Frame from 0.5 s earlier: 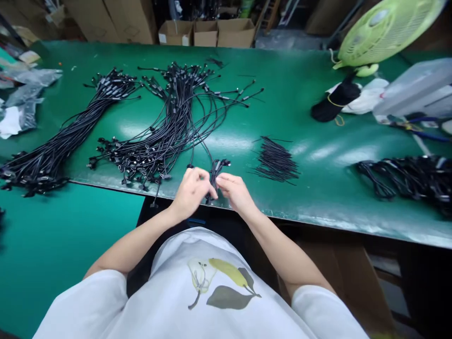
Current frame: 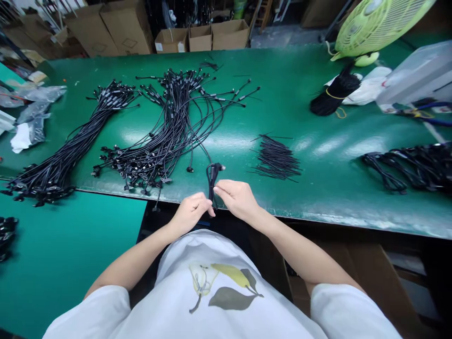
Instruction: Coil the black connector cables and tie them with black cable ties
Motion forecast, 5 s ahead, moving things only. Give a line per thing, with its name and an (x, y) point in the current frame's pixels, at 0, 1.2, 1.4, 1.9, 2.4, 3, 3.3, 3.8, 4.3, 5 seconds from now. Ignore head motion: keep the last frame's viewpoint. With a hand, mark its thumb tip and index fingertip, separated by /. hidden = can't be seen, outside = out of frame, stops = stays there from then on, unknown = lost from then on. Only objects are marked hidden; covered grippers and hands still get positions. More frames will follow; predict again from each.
black connector cable: (212, 183) (226, 190) (233, 190) (335, 167) hidden hidden hidden hidden hidden hidden
black connector cable: hidden hidden hidden hidden hidden (169, 158) (183, 112) (191, 131) (195, 138) (209, 190)
left hand: (207, 193)/(214, 210) (219, 193)/(221, 177) (230, 192)/(235, 178) (198, 169)/(195, 162) (186, 153)/(183, 144) (156, 175)/(158, 174) (132, 157)/(137, 161) (130, 157)/(134, 161) (121, 167)/(134, 169) (178, 174)/(184, 173)
right hand: (212, 191)/(216, 201) (249, 191)/(241, 187) (240, 195)/(240, 193) (336, 173)/(342, 176) unknown

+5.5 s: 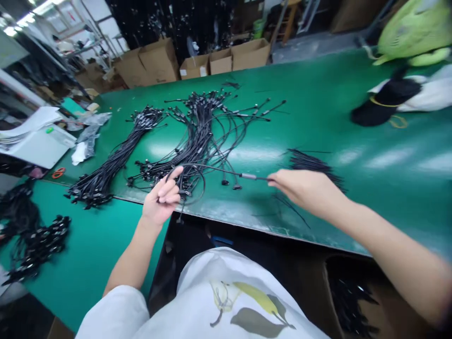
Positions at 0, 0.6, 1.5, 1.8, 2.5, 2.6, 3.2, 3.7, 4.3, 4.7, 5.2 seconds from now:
black connector cable: (208, 169) (229, 197) (238, 209) (244, 221) (246, 237) (249, 245) (257, 211) (248, 202) (239, 229) stops
black cable tie: hidden hidden hidden hidden hidden hidden (317, 196) (247, 213) hidden hidden hidden
left hand: (172, 178)/(184, 176) (227, 210)/(228, 215) (234, 217)/(235, 227) (243, 213)/(252, 230) (248, 240)/(240, 245) (252, 250)/(244, 256) (254, 216)/(256, 223) (245, 209)/(252, 207) (248, 229)/(246, 240) (249, 233)/(240, 211) (239, 232)/(239, 207)
right hand: (266, 184)/(266, 182) (236, 203)/(240, 202) (233, 188)/(235, 192) (243, 189)/(240, 190) (251, 242)/(252, 244) (250, 252)/(254, 251) (318, 199)/(317, 201) (253, 219)/(248, 222) (247, 226)/(245, 233) (251, 226)/(242, 229) (252, 223)/(239, 227)

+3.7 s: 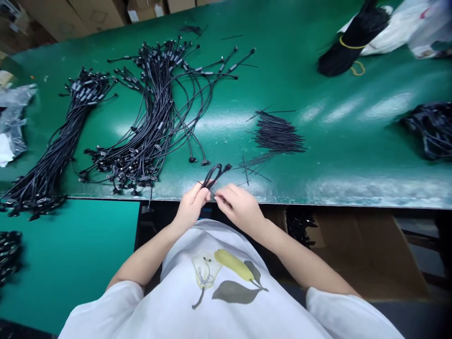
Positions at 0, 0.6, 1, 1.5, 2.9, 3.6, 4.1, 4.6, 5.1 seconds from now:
black connector cable: (211, 180) (204, 210) (205, 205) (207, 207) (200, 168) (205, 196) (220, 185) (250, 189) (250, 176)
left hand: (208, 189)/(216, 184) (212, 209)/(212, 218) (216, 209)/(209, 188) (207, 211)/(204, 186) (197, 174)/(206, 164) (207, 193)/(218, 197) (220, 200)/(227, 183) (242, 195)/(243, 212) (248, 182)/(240, 170)
right hand: (216, 198)/(213, 200) (211, 206)/(210, 212) (217, 204)/(209, 208) (217, 200)/(207, 206) (203, 175)/(206, 179) (210, 195)/(209, 199) (222, 192)/(230, 208) (268, 176)/(237, 171) (251, 178)/(249, 161)

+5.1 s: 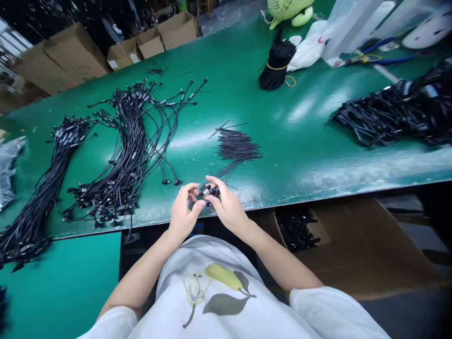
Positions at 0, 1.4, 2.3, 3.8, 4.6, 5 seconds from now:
black connector cable: (206, 192) (343, 123) hidden hidden hidden hidden
black connector cable: hidden hidden (157, 172) (72, 156) (133, 198) (133, 221)
pile of black cable ties: (237, 145) (237, 145) (227, 140) (232, 142) stops
left hand: (203, 199)/(199, 188) (219, 180)/(219, 168) (159, 189)/(159, 179) (47, 222)/(65, 221) (96, 224)/(111, 225) (112, 210)/(127, 206)
right hand: (206, 194)/(205, 179) (327, 130)/(333, 130) (227, 143)/(226, 134) (118, 119)/(141, 119) (173, 167)/(182, 159) (161, 230)/(172, 229)

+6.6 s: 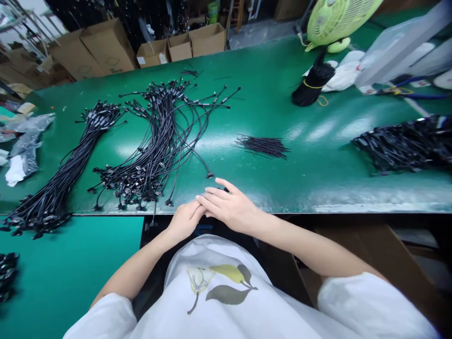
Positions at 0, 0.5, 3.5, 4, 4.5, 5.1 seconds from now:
black connector cable: (206, 211) (222, 214) hidden hidden (192, 200) (229, 184)
left hand: (207, 206)/(204, 216) (223, 213)/(219, 224) (180, 185)/(190, 180) unknown
right hand: (208, 207)/(204, 202) (221, 220)/(225, 217) unknown

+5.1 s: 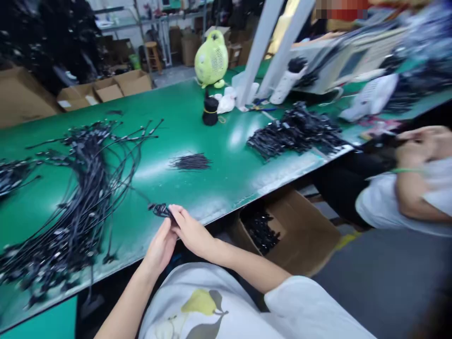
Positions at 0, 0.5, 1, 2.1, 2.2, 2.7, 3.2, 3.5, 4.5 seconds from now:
black connector cable: (164, 212) (269, 139) hidden hidden hidden hidden hidden hidden hidden
black connector cable: hidden hidden (120, 207) (47, 261) (82, 278) (45, 253) (85, 267) (96, 254) (126, 264)
left hand: (173, 216)/(181, 212) (147, 234)/(152, 227) (125, 226)/(123, 217) outside/(6, 316) (29, 299)/(51, 285) outside (70, 288)/(94, 279) (81, 267)/(100, 273) (130, 261)/(141, 268)
right hand: (173, 229)/(169, 208) (268, 141)/(264, 136) (206, 170)/(198, 167) (108, 240)/(118, 235) (103, 262)/(117, 255) (130, 210)/(134, 206) (86, 266)/(95, 252) (99, 238)/(113, 249) (114, 241)/(117, 245)

